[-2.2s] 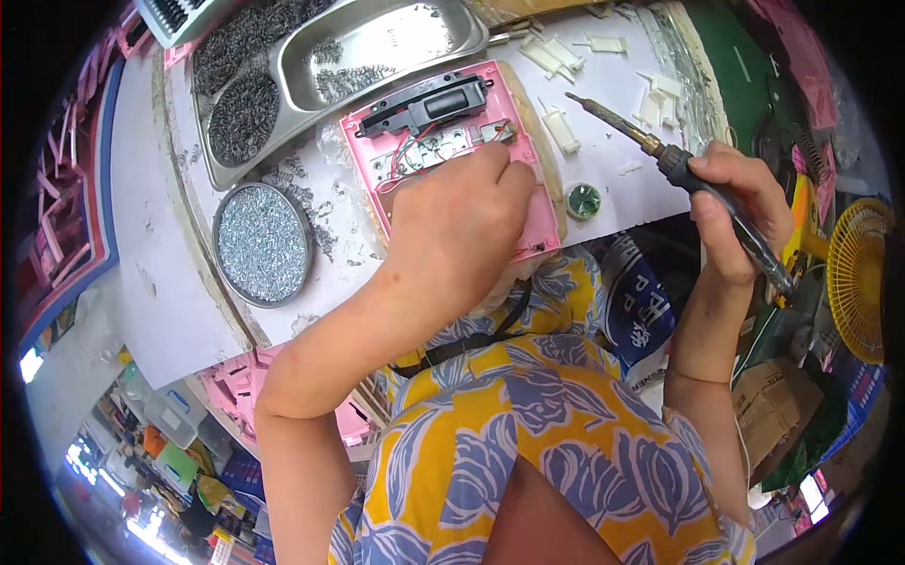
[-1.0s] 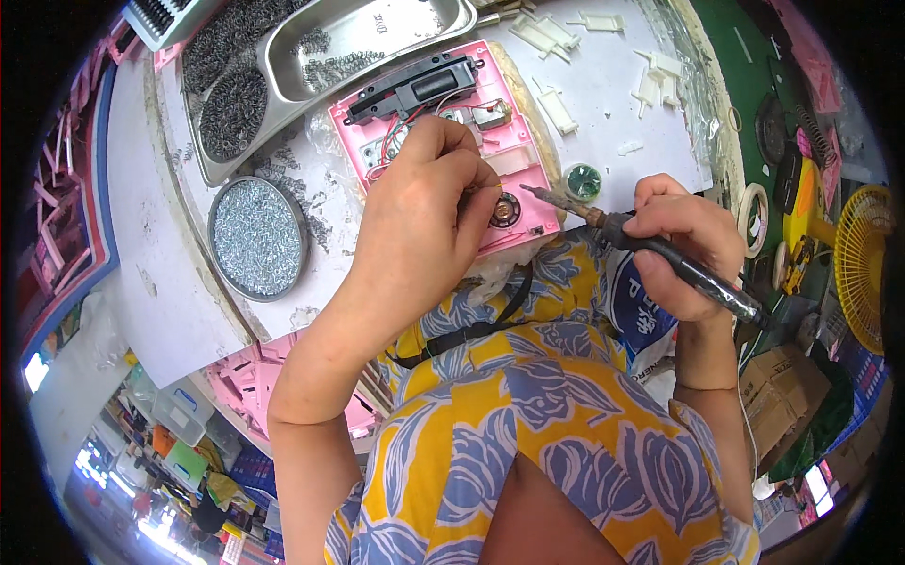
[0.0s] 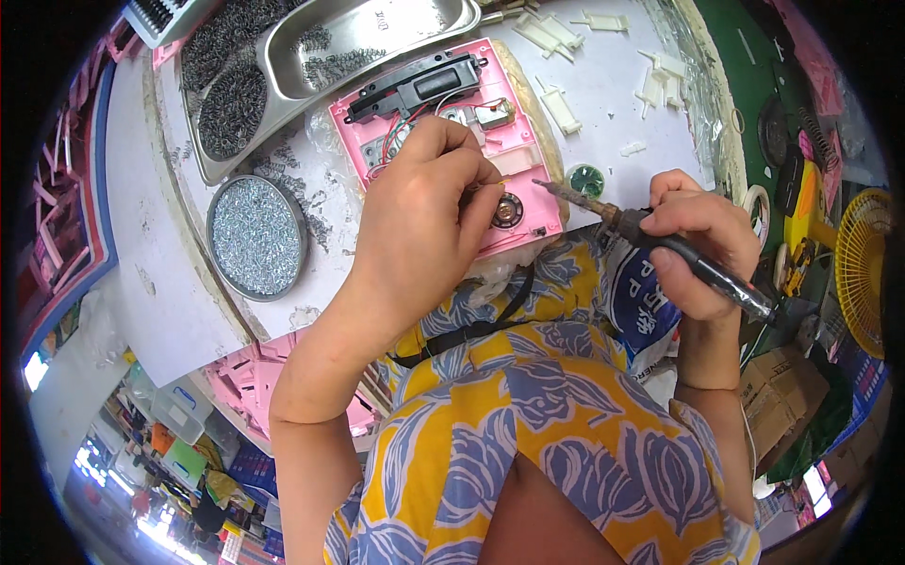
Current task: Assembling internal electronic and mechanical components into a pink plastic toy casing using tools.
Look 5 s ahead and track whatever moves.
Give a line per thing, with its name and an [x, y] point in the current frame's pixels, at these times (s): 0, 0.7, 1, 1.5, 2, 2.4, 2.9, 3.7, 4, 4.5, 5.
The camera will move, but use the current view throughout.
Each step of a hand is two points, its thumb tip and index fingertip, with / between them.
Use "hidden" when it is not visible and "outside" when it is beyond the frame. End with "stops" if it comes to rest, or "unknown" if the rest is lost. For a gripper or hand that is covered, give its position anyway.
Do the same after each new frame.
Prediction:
black soldering iron: [653, 237] [668, 229] [655, 237] [639, 242] [652, 242] [806, 241] [831, 194] [840, 167] [840, 167] [832, 171] [811, 222]
left hand: [492, 188]/[482, 181] [492, 195]/[499, 183] [484, 194]/[498, 179] [487, 202]/[496, 186] [488, 204]/[493, 190] [479, 196]/[487, 188] [490, 206]/[509, 181] [472, 122]/[450, 102] [478, 135]/[474, 119] [476, 176]/[483, 158] [488, 138]/[481, 125]
right hand: [651, 255]/[650, 219] [665, 249]/[668, 208] [653, 256]/[651, 223] [629, 259]/[627, 233] [647, 261]/[646, 226] [811, 254]/[814, 229] [841, 178]/[835, 170] [540, 215]/[538, 183] [796, 175]/[793, 159] [837, 176]/[832, 176] [816, 284]/[819, 241]

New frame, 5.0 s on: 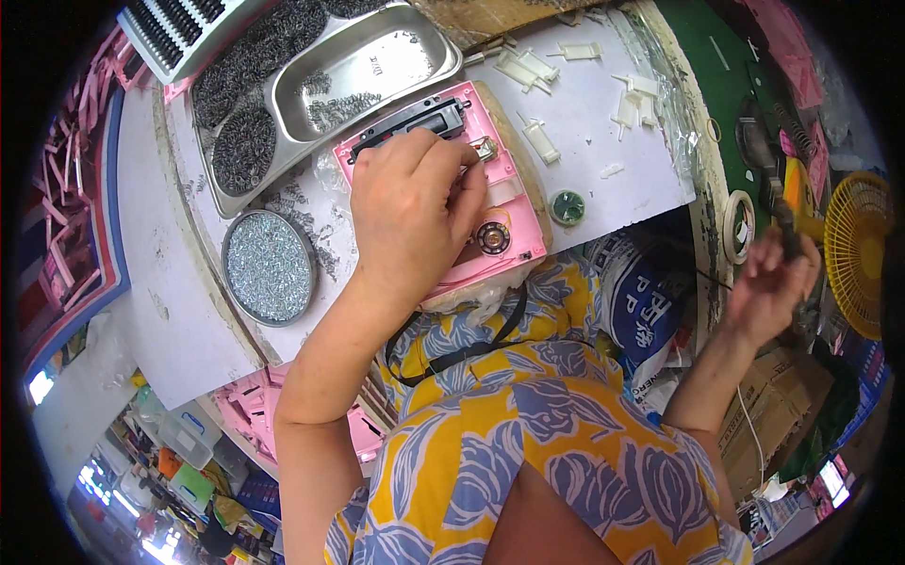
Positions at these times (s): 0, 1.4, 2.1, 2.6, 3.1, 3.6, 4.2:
black soldering iron: [782, 216] [728, 207] [824, 185] [805, 153] stops
left hand: [474, 175]/[467, 164] [467, 170]/[461, 164] [463, 170]/[455, 167] [474, 173]/[464, 164] [472, 175]/[464, 167] [443, 210]/[440, 177] [456, 210]/[460, 165]
right hand: [799, 275]/[799, 233] [736, 228]/[740, 203] [817, 167]/[814, 162] [789, 202]/[781, 161] [769, 190]/[761, 148] [553, 156]/[550, 140] [497, 142]/[521, 138]

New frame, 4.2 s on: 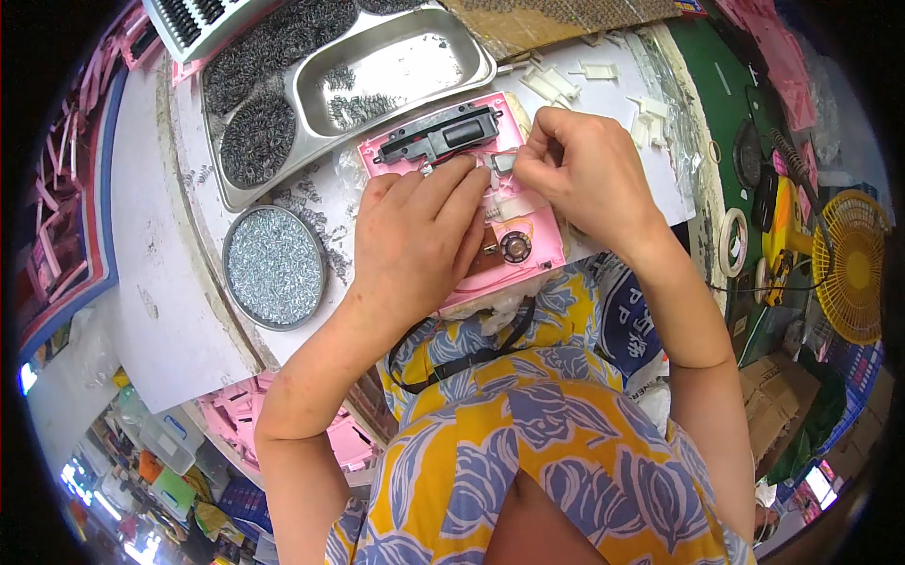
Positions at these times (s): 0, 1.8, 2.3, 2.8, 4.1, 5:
pink plastic back cover: hidden [788, 31] [693, 86] [449, 112] [457, 205] [457, 205]
left hand: [477, 216]/[486, 173] [440, 269]/[457, 186] [467, 279]/[503, 179] [433, 202]/[357, 121] [294, 252]/[278, 248] [395, 264]/[395, 252]

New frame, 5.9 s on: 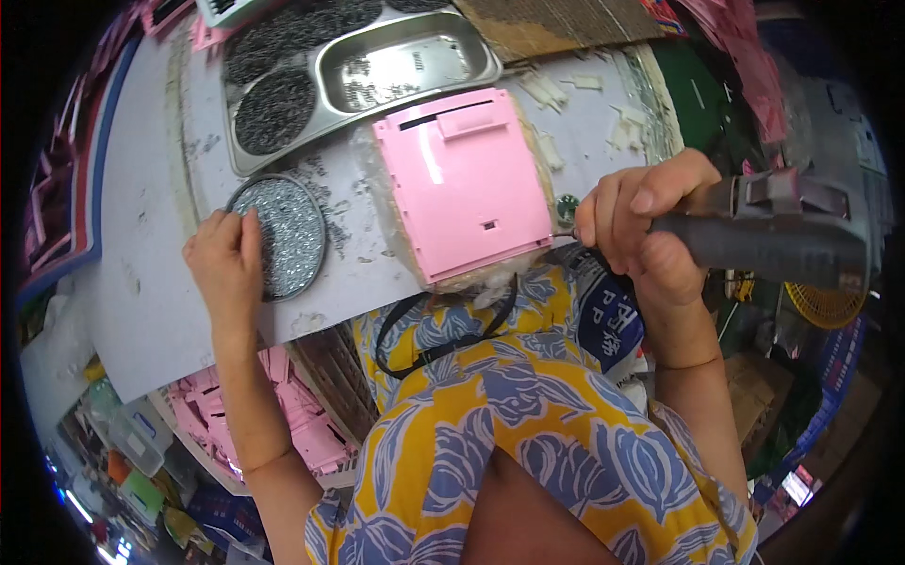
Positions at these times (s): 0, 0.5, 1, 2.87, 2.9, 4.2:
gray electric screwdriver: [735, 237] [695, 293] [740, 248] [688, 31] [681, 31] [595, 29]
left hand: [253, 213]/[244, 235] [258, 217]/[243, 238] [499, 245]/[497, 241] [346, 182]/[332, 179] [306, 190]/[293, 190] [432, 207]/[431, 193]
right hand: [646, 257]/[638, 190] [568, 290]/[592, 261] [756, 315]/[706, 213] [602, 36]/[586, 3] [590, 26]/outside [671, 45]/outside

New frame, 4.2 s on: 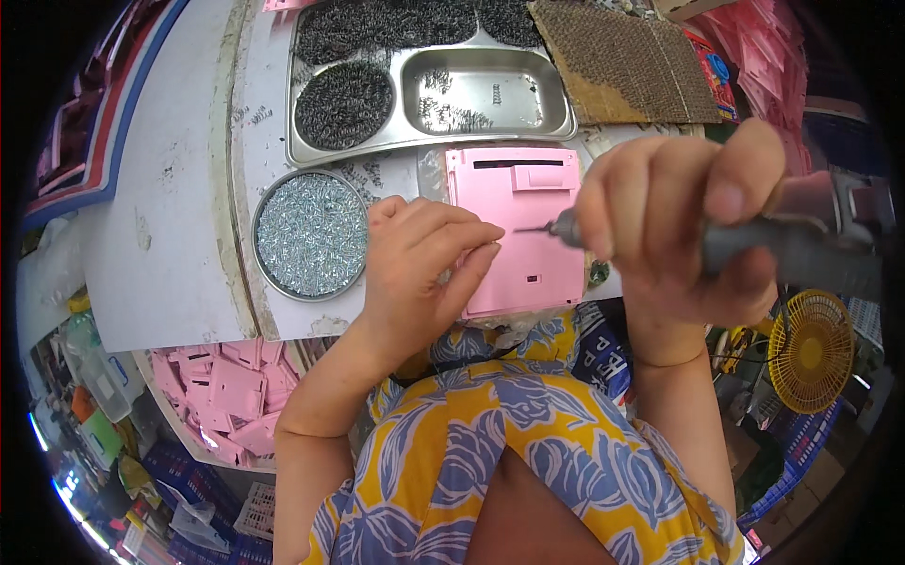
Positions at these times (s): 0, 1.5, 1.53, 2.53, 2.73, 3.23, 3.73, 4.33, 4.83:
pink toy casing with speaker and motor: [518, 237] [518, 237] [518, 237] [518, 237] [518, 237] [518, 237] [518, 237] [473, 274] hidden
pink plastic back cover: [518, 230] [518, 230] [518, 230] [518, 230] [518, 230] [518, 230] [518, 230] [471, 269] hidden
gray electric screwdriver: [735, 243] [659, 253] [662, 262] [560, 183] [559, 213] [598, 346] [530, 460] [801, 391] [792, 304]
left hand: [487, 250]/[491, 239] [446, 253]/[438, 250] [446, 254]/[439, 251] [423, 279]/[405, 274] [432, 268]/[423, 258] [459, 281]/[455, 262] [387, 286]/[395, 239] [431, 254]/[394, 196] [183, 401]/[191, 410]
right hand: [772, 279]/[725, 192] [649, 311]/[554, 182] [649, 320]/[554, 184] [423, 227]/[454, 190] [419, 237]/[451, 202] [502, 385]/[505, 270] [462, 373]/[487, 355] [842, 427]/[844, 383] [810, 331]/[791, 246]

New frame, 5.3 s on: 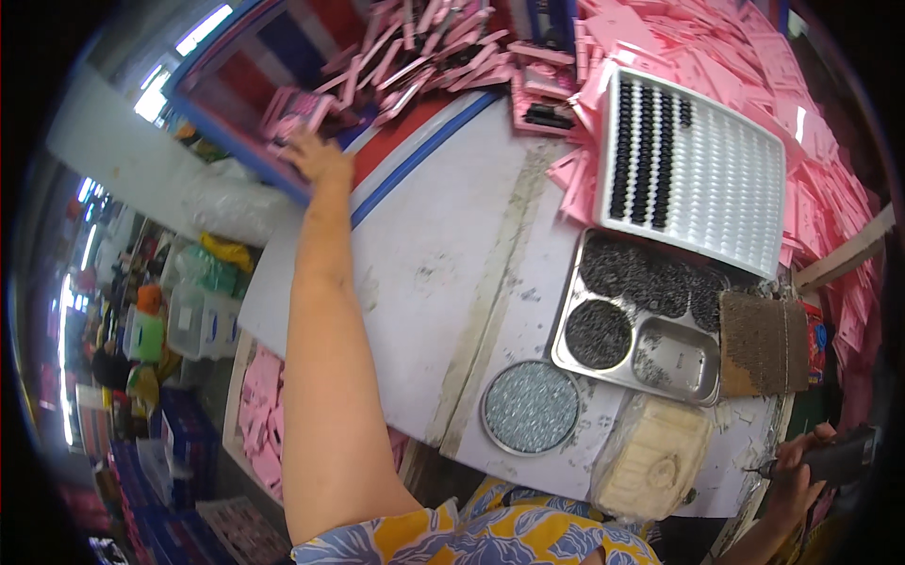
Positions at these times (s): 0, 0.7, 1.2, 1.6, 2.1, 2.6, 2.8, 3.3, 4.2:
gray electric screwdriver: [827, 460] [846, 336] [846, 336] [846, 336] [846, 336] [846, 336] hidden hidden hidden
pink toy casing with brown circuit board and loose wires: [297, 119] [363, 145] [678, 443] [714, 444] [668, 455] [651, 452] [663, 459] [652, 455] [653, 453]
red, white and blue striped fabric bin: [361, 78] [361, 78] [361, 78] [356, 86] [265, 201] [289, 195] stops
left hand: [350, 156]/[326, 142] [302, 207]/[292, 181] [303, 169]/[252, 190] [312, 199]/[285, 187] [241, 360]/[226, 344] [411, 432]/[377, 407] [609, 471]/[615, 412] [605, 480]/[618, 425] [612, 519]/[627, 512]
right hand: [801, 471]/[820, 422] [696, 483]/[725, 439] [708, 467]/[691, 437] [741, 474]/[729, 444] [720, 472]/[688, 436] [714, 436]/[675, 418] [712, 447]/[679, 440] [682, 439]/[693, 446] [631, 530]/[645, 499]

